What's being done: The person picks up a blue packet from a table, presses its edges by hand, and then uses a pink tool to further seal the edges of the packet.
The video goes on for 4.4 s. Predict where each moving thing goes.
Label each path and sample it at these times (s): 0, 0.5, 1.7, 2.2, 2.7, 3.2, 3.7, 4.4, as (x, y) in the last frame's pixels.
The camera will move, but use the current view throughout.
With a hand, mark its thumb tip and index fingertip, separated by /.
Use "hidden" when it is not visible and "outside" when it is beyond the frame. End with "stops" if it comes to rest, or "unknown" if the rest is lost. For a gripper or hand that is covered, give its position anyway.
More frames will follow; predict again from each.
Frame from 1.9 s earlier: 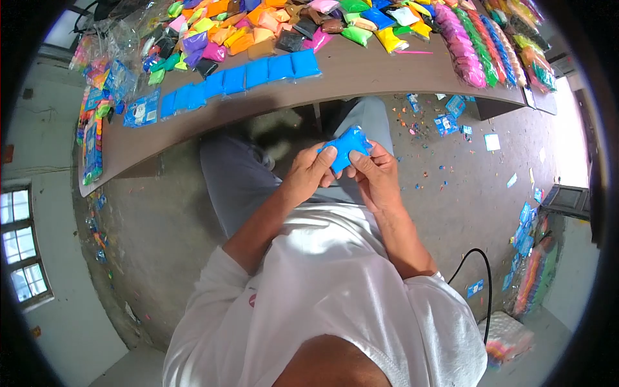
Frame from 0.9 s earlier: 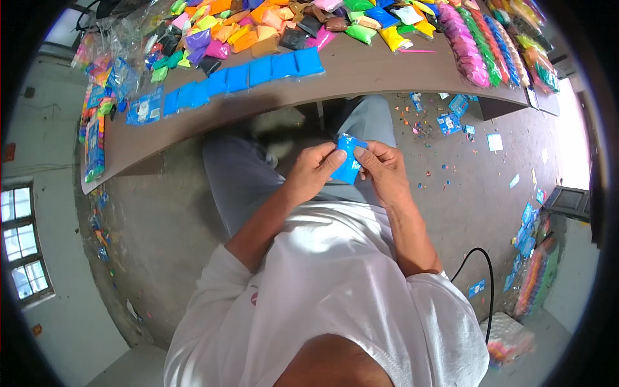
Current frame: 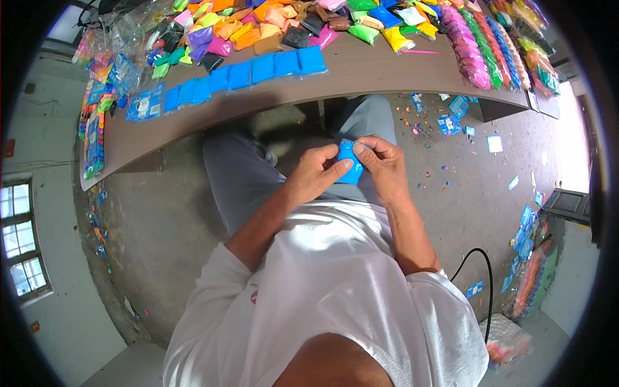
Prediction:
blue clay packet: (350, 162) (351, 166) outside hidden hidden hidden hidden hidden
left hand: (348, 164)/(348, 161) (347, 166)/(345, 166) (277, 144)/(282, 154) (272, 144)/(276, 153) (275, 143)/(279, 155) (264, 138)/(273, 146) (261, 136)/(276, 145) (261, 139)/(271, 149)
right hand: (356, 147)/(352, 144) (355, 140)/(349, 146) outside outside outside outside outside outside

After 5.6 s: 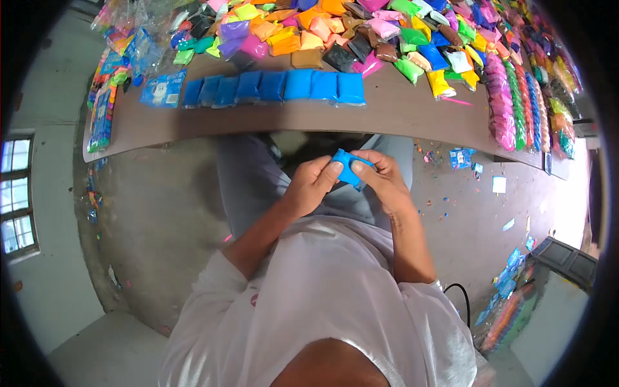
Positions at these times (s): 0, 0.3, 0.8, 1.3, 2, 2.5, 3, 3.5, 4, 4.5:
blue clay packet: (349, 167) (347, 159) (341, 156) (339, 163) (335, 149) (331, 146) (333, 161) (330, 158) stops
left hand: (339, 163)/(331, 179) (345, 157)/(338, 166) (340, 158)/(334, 162) (338, 160)/(332, 175) (335, 154)/(341, 158) (328, 148)/(334, 160) (331, 162)/(331, 172) (330, 151)/(333, 162) stops
right hand: (356, 163)/(349, 156) (357, 159)/(353, 147) (347, 154)/(345, 147) (353, 147)/(347, 142) (352, 157)/(345, 150) (345, 168)/(340, 163) (356, 174)/(354, 177) (360, 167)/(354, 166) (353, 163)/(346, 164) (355, 162)/(348, 167)

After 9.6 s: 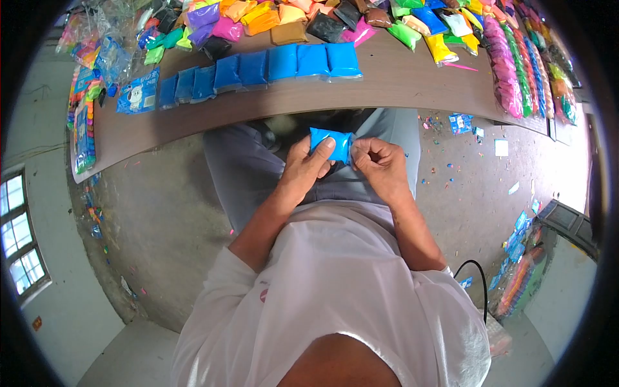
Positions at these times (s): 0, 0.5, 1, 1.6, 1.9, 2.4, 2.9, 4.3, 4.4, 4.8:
blue clay packet: (331, 145) (330, 145) (330, 144) (336, 140) (347, 110) (370, 100) stops
pink plastic sculpting tool: (461, 67) (461, 67) (461, 67) (442, 85) (435, 100) (440, 116) (440, 115) (419, 114) stops
left hand: (332, 140)/(335, 152) (331, 139)/(335, 152) (328, 138)/(333, 149) (335, 132)/(340, 147) (347, 102)/(350, 120) (376, 93)/(372, 106) (378, 91)/(370, 107) (374, 94)/(370, 107) stops
right hand: (354, 151)/(351, 154) (355, 147)/(349, 150) (470, 93)/(471, 82) (453, 92)/(454, 85) (441, 115)/(440, 107) (439, 141)/(433, 110) (448, 125)/(432, 107) (438, 106)/(411, 111) (436, 105)/(410, 111) (430, 108)/(406, 110)

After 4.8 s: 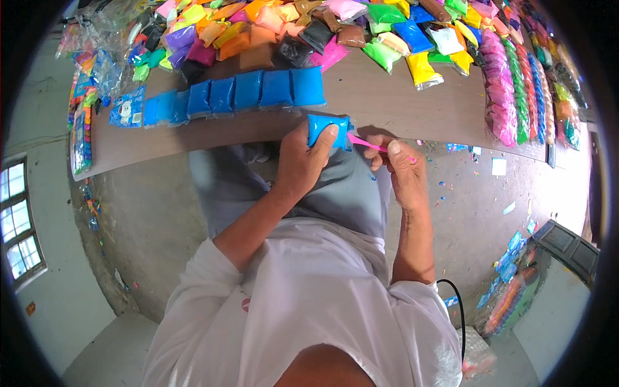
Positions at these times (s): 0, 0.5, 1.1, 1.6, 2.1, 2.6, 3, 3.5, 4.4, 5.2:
right hand: (394, 142)/(372, 141) (375, 151)/(369, 144) (377, 151)/(370, 146) (373, 149)/(367, 144) (369, 149)/(368, 142) (368, 149)/(366, 141) (364, 138)/(366, 131) (363, 143)/(363, 138) (369, 139)/(366, 141) (373, 140)/(368, 145)

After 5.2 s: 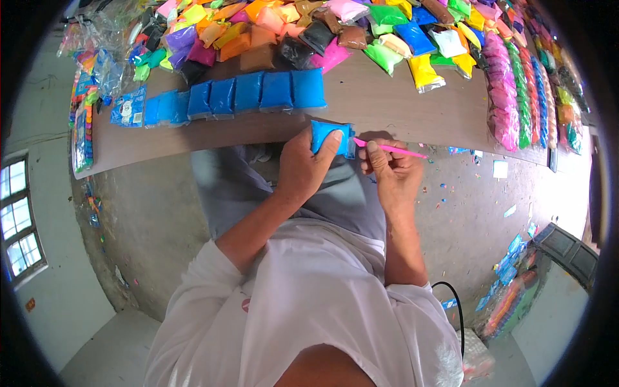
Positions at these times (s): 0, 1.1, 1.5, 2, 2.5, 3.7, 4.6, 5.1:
pink plastic sculpting tool: (390, 149) (381, 157) (382, 155) (379, 154) (366, 155) (370, 156) (369, 154) (374, 150)
right hand: (373, 143)/(368, 149) (362, 146)/(366, 151) (363, 145)/(364, 149) (362, 145)/(362, 148) (355, 139)/(362, 145) (362, 143)/(367, 147) (358, 139)/(364, 143) (360, 135)/(367, 142)

